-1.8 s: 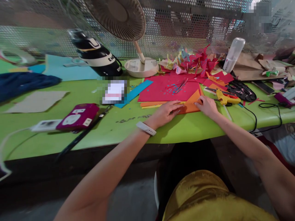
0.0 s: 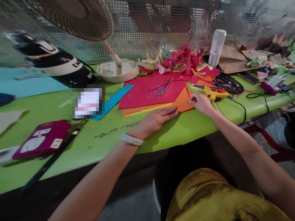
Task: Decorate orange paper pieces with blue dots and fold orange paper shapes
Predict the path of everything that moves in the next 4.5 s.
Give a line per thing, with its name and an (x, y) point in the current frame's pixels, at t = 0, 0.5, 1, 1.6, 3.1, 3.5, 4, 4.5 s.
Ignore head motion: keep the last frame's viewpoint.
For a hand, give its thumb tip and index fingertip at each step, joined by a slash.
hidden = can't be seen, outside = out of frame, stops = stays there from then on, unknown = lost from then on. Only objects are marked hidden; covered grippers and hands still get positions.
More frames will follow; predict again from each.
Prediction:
folded orange paper: (183, 102) (183, 102) (181, 102) (182, 101) (182, 102) (173, 79) (170, 76) (173, 74)
left hand: (161, 118)/(178, 113) (162, 119)/(179, 114) (164, 118)/(179, 115) (162, 119)/(179, 114) (168, 112)/(168, 100) (157, 85)/(156, 84) (163, 87)/(160, 85) (170, 93)/(169, 91)
right hand: (188, 102)/(190, 102) (189, 102)/(190, 102) (183, 105)/(182, 100) (180, 124)/(180, 108) (187, 99)/(189, 90) (182, 76)/(185, 68) (173, 85)/(178, 86) (177, 84)/(182, 84)

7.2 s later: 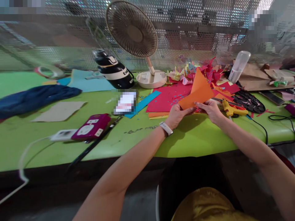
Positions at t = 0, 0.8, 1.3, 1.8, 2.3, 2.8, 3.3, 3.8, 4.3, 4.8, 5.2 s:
folded orange paper: (198, 93) (197, 90) (194, 91) (194, 91) (196, 93) (189, 92) (188, 93) (192, 95) stops
left hand: (196, 109)/(194, 104) (197, 112)/(195, 110) (197, 111)/(196, 109) (196, 111)/(195, 109) (194, 110)/(192, 108) (184, 99)/(181, 97) (190, 102)/(189, 102) (185, 100)/(183, 99) (180, 96)/(178, 98) (182, 97)/(180, 98) (178, 94)/(179, 96)
right hand: (195, 103)/(197, 104) (198, 99)/(199, 101) (197, 100)/(197, 102) (196, 101)/(197, 103) (209, 89)/(208, 95) (197, 101)/(200, 103) (192, 105)/(195, 107) (196, 103)/(195, 102) stops

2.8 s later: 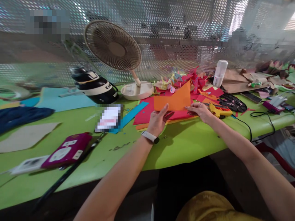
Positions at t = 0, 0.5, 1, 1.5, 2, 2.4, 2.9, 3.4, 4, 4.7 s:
folded orange paper: (176, 99) (175, 101) (179, 102) (180, 103) (181, 103) (181, 103) (183, 103) (186, 102) (180, 94) (182, 97)
left hand: (171, 107)/(169, 105) (177, 109)/(177, 109) (172, 108)/(171, 107) (167, 105)/(166, 106) (169, 105)/(168, 106) (165, 103)/(167, 105) (165, 103)/(166, 105) (181, 119)/(180, 120) (181, 114)/(182, 113) (181, 116)/(182, 117)
right hand: (185, 108)/(188, 109) (180, 112)/(184, 113) (183, 109)/(184, 109) (185, 109)/(184, 107) (185, 108)/(185, 107) (184, 108)/(185, 108) (186, 106)/(187, 105) (191, 101)/(193, 100) (182, 110)/(182, 110) (196, 97)/(197, 97)

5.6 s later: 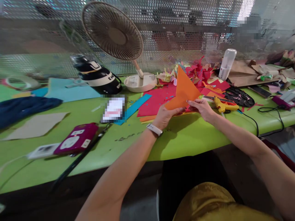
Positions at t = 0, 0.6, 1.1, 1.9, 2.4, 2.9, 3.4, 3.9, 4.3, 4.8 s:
folded orange paper: (184, 92) (183, 92) (185, 88) (180, 109) (186, 117) stops
yellow hot glue gun: (224, 106) (224, 106) (224, 106) (224, 106) (220, 103) (220, 107) (236, 97) (241, 99) stops
red and black utility knife: hidden hidden hidden (210, 100) (210, 100) (210, 100) (210, 100) (210, 100) (221, 100) (221, 101)
left hand: (185, 109)/(183, 103) (183, 108)/(180, 105) (174, 103)/(171, 97) (177, 116)/(178, 109) (181, 128)/(186, 121) (183, 132)/(186, 120) (182, 131)/(184, 119) (181, 129)/(183, 120) (182, 127)/(184, 121) (182, 127)/(187, 121)
right hand: (186, 102)/(190, 106) (194, 93)/(197, 97) (195, 93)/(199, 97) (185, 110)/(190, 115) (220, 107)/(220, 100) (222, 115)/(221, 101) (237, 104)/(240, 90) (242, 104)/(243, 95) (225, 104)/(224, 100) (227, 103)/(226, 100)

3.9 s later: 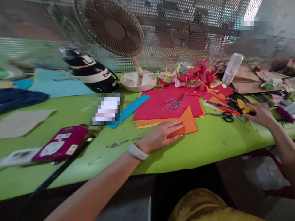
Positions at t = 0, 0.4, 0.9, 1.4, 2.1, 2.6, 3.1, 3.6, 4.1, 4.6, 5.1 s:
folded orange paper: (187, 123) (188, 122) (188, 122) (187, 122) (186, 120) (188, 121) (188, 120) hidden hidden hidden (191, 117)
red and black utility knife: (224, 108) (224, 107) (223, 108) (216, 113) (205, 122) (206, 119) (209, 127) (206, 127) (205, 129) (204, 131) (207, 128)
left hand: (181, 137)/(183, 126) (182, 135)/(184, 127) (182, 134)/(187, 128) (180, 136)/(187, 130) (180, 155)/(191, 132) (181, 156)/(191, 132) (183, 153)/(189, 130) unknown
right hand: (244, 112)/(246, 103) (228, 111)/(227, 106) (229, 111)/(229, 107) unknown

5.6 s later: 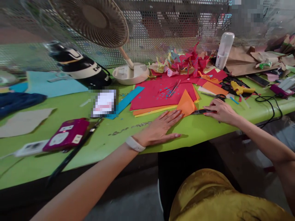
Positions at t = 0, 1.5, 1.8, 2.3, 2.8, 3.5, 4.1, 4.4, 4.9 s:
red and black utility knife: (201, 112) (195, 116) (195, 117) (193, 118) (192, 118) (191, 119) (190, 119) (188, 119) (197, 102)
left hand: (180, 136)/(184, 114) (182, 136)/(184, 114) (175, 123)/(180, 113) (172, 121)/(177, 115) (171, 120)/(177, 115) (171, 120)/(176, 116) (171, 119)/(176, 116) (171, 118)/(176, 116) (174, 120)/(176, 109)
right hand: (206, 114)/(202, 109) (200, 119)/(196, 113) (200, 120)/(197, 114) (197, 120)/(194, 115) (196, 122)/(193, 116) (194, 122)/(191, 116) (193, 123)/(190, 117) (191, 123)/(188, 117) (199, 107)/(197, 102)

